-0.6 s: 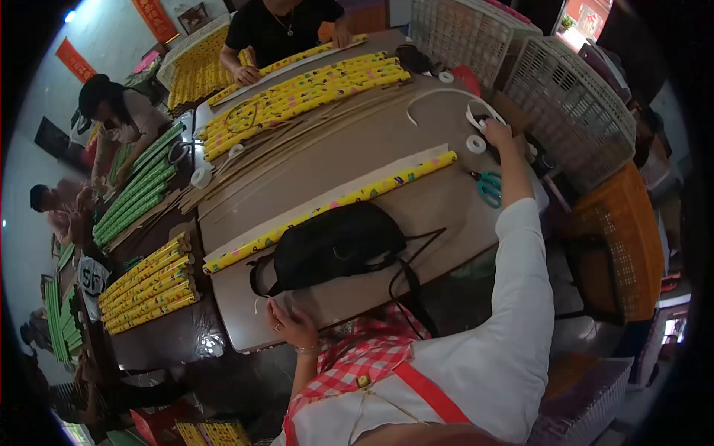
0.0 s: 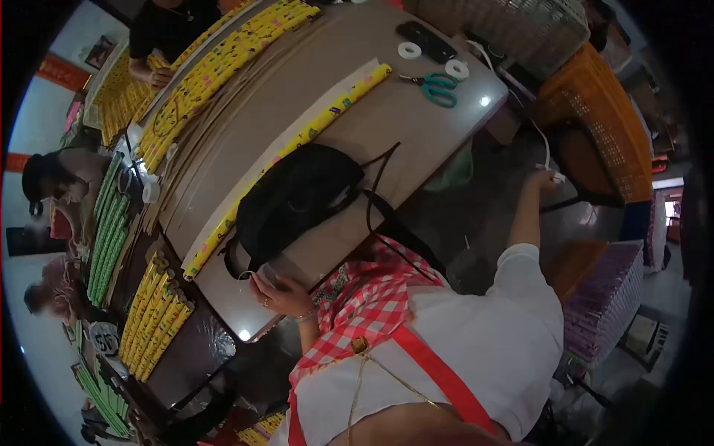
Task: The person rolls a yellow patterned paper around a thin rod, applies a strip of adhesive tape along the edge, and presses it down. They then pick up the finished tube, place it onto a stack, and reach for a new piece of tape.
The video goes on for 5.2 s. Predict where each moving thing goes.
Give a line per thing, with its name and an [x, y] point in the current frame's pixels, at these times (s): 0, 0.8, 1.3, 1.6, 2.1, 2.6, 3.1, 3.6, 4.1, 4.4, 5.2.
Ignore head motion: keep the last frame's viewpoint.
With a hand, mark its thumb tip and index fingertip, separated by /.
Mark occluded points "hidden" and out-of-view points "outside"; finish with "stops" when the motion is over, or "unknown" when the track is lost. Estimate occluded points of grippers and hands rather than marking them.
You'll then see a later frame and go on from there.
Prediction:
short white adhesive tape piece: [245, 274] [247, 271] [248, 271] [247, 273] [245, 276] [244, 279] [249, 295] [246, 300] [247, 305] [244, 307] [245, 299]
yellow patterned paper tube with loose edge: [273, 159] [273, 159] [273, 159] [273, 159] [273, 159] [273, 159] [273, 159] [273, 159] [262, 176] [277, 161] [272, 161]
left hand: [274, 277]/[253, 273] [275, 279]/[255, 272] [275, 274]/[253, 273] [273, 278]/[249, 277] [272, 280]/[249, 281] [275, 284]/[252, 282] [278, 283]/[252, 282] [279, 284]/[244, 294] [277, 285]/[244, 300] [276, 287]/[241, 303] [278, 284]/[248, 293]
right hand: [555, 170]/[547, 167] [413, 152]/[414, 145] [442, 149]/[446, 145] [415, 200]/[423, 200] [405, 193]/[405, 190] [431, 157]/[422, 155] [455, 189]/[457, 182] [431, 124]/[431, 111] [305, 125]/[296, 116] [311, 135]/[294, 128] [320, 132]/[300, 128]

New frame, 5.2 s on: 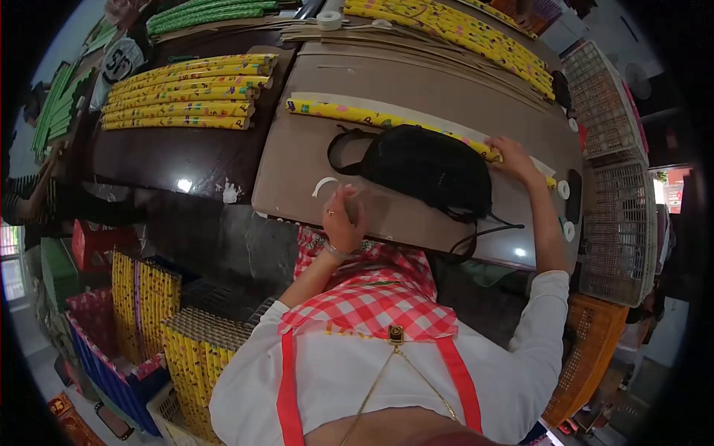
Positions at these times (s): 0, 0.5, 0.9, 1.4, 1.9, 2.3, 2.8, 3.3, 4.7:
short white adhesive tape piece: [324, 183] [365, 186] [342, 144] [316, 91] [310, 97] stops
yellow patterned paper tube with loose edge: [435, 129] [378, 72] stops
left hand: [359, 205]/[341, 184] [344, 198]/[342, 192] [321, 153]/[319, 150] [302, 86]/[297, 91] [295, 96]/[291, 100] [294, 95]/[290, 99] [295, 97]/[291, 100] [297, 97]/[292, 99] [294, 95]/[288, 95]
right hand: [494, 164]/[489, 146] [387, 173]/[358, 157] [364, 145]/[360, 142] [325, 91]/[328, 98] [324, 94]/[327, 101] [322, 94]/[327, 98] [322, 95]/[326, 99] [320, 98]/[326, 100] [321, 97]/[334, 95]

